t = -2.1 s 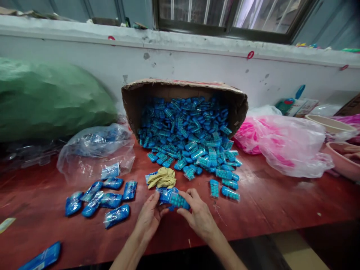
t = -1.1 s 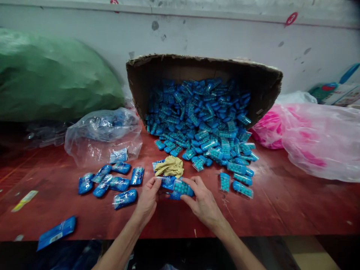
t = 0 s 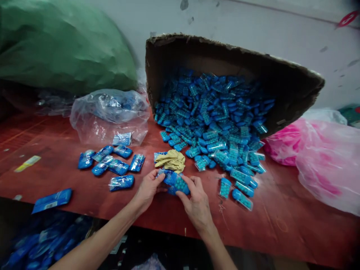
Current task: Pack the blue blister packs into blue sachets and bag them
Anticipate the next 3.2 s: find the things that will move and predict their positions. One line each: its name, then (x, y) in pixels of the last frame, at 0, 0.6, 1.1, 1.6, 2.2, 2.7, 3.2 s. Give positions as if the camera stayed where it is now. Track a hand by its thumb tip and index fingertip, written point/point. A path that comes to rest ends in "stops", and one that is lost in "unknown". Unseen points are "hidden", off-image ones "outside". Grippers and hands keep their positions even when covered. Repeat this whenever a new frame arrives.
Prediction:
blue sachet: (168, 177) (165, 169) (170, 166) (170, 172) (174, 180) (170, 181) (104, 159)
left hand: (165, 174)/(165, 173) (174, 174)/(175, 173) (179, 172)/(180, 170) (175, 173)/(177, 173) (179, 185)/(184, 183) (170, 177)/(176, 178) (168, 163)/(165, 151)
right hand: (178, 191)/(178, 176) (179, 188)/(177, 174) (180, 186)/(182, 176) (180, 190)/(181, 180) (181, 197)/(182, 174) (179, 189)/(179, 176) (175, 165)/(176, 161)

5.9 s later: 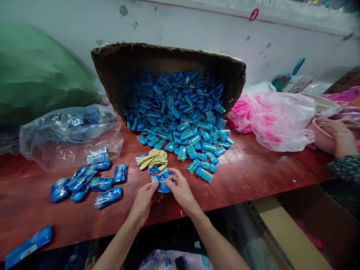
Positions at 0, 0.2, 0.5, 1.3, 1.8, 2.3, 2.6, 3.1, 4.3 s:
blue blister pack: (194, 166) (194, 166) (189, 168) (170, 184) (169, 187) (160, 182) (158, 175) hidden hidden
blue sachet: (161, 182) (161, 184) (157, 185) (157, 182) (158, 185) (157, 178) (156, 173) (155, 171) (95, 165)
left hand: (161, 182)/(162, 187) (158, 183)/(160, 187) (152, 183)/(154, 189) (152, 181)/(155, 185) (155, 181)/(156, 179) (155, 177)/(157, 175) (157, 171)/(159, 167) (152, 168)/(156, 167) (150, 177)/(144, 171)
right hand: (165, 181)/(166, 171) (175, 178)/(170, 172) (194, 168)/(189, 162) (175, 185)/(174, 179) (174, 185)/(172, 180) (166, 183)/(161, 171) (163, 177)/(160, 163) (164, 171)/(161, 164) (164, 177)/(163, 178)

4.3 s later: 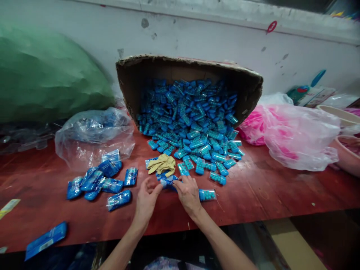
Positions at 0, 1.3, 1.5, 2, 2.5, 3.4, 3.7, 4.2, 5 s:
blue blister pack: (183, 170) (183, 170) (182, 169) (181, 172) (177, 183) (173, 188) (175, 186) hidden hidden
blue sachet: (168, 181) (169, 183) (167, 183) (164, 183) (162, 180) (167, 183) (169, 182) (170, 184) (118, 167)
left hand: (161, 183)/(154, 175) (168, 180)/(167, 183) (166, 179)/(166, 183) (160, 178)/(162, 183) (159, 175)/(161, 177) (165, 178)/(168, 177) (168, 177)/(172, 175) (170, 179)/(173, 180) (111, 173)/(127, 167)
right hand: (173, 184)/(172, 185) (177, 176)/(177, 183) (181, 173)/(183, 169) (184, 177)/(183, 171) (181, 184)/(177, 178) (176, 189)/(172, 180) (177, 188)/(174, 173) (177, 186)/(174, 175) (172, 176)/(171, 169)

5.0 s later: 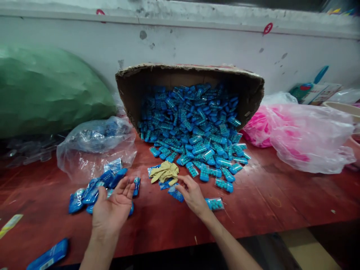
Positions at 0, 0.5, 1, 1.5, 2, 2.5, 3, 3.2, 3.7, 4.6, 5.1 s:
blue blister pack: (214, 204) (214, 204) (214, 204) (214, 204) (214, 204) (214, 204) (193, 191) (191, 184) (190, 183) (190, 183) (185, 191)
left hand: (113, 186)/(129, 179) (172, 181)/(171, 170) (166, 190)/(162, 181) (174, 192)/(173, 193) (177, 191)/(176, 194) (176, 194)/(176, 198) (170, 198)/(171, 202) (167, 197)/(169, 202) (167, 195)/(170, 199) (166, 197)/(167, 203) (164, 194)/(165, 200)
right hand: (175, 186)/(174, 178) (182, 183)/(181, 179) (181, 193)/(177, 193) (176, 192)/(175, 195) (178, 190)/(179, 197) (191, 194)/(190, 194) (190, 195)/(190, 186) (188, 184)/(190, 180) (179, 191)/(177, 180) (186, 187)/(189, 181) (189, 188)/(185, 184)

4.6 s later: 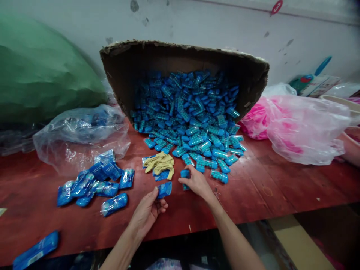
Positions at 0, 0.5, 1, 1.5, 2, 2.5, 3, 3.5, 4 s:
blue blister pack: (185, 175) (179, 183) (179, 183) (177, 190) (172, 191) (175, 192) (172, 195) (172, 195) hidden
blue sachet: (164, 191) (162, 187) (161, 185) (161, 187) (164, 183) (167, 186) (166, 190) stops
left hand: (160, 189)/(161, 195) (157, 186)/(159, 192) (156, 186)/(158, 190) (156, 184)/(159, 189) (163, 184)/(162, 189) (165, 187)/(167, 189) (165, 191)/(169, 185) (166, 190)/(169, 186) (169, 189)/(171, 187)
right hand: (180, 179)/(184, 172) (183, 180)/(180, 176) (182, 181)/(184, 178) (178, 189)/(181, 186) (174, 196)/(173, 190) (177, 192)/(175, 187) (175, 199)/(174, 178) (173, 199)/(171, 180) (174, 199)/(173, 178)

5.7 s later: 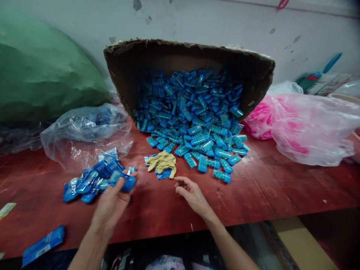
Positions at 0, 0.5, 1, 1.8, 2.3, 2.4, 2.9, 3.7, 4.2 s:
yellow rubber glove: (162, 162) (161, 161) (159, 156) (163, 161) (151, 145) (148, 145) (150, 147) (148, 141) (161, 153)
blue sachet: (122, 181) (108, 193) (91, 207) stops
left hand: (128, 179)/(130, 173) (110, 177)/(98, 168) (164, 173)/(164, 165) (158, 166)/(156, 155) (144, 144)/(141, 138) (147, 152)/(146, 147) (157, 170)/(159, 162) (148, 149)/(148, 142) (160, 154)/(160, 150)
right hand: (177, 190)/(173, 180) (169, 167)/(169, 165) (171, 156)/(166, 149) (167, 167)/(166, 158) (161, 149)/(158, 141) (160, 158)/(155, 151) (163, 170)/(159, 168) (154, 152)/(151, 150) (167, 168)/(166, 161)

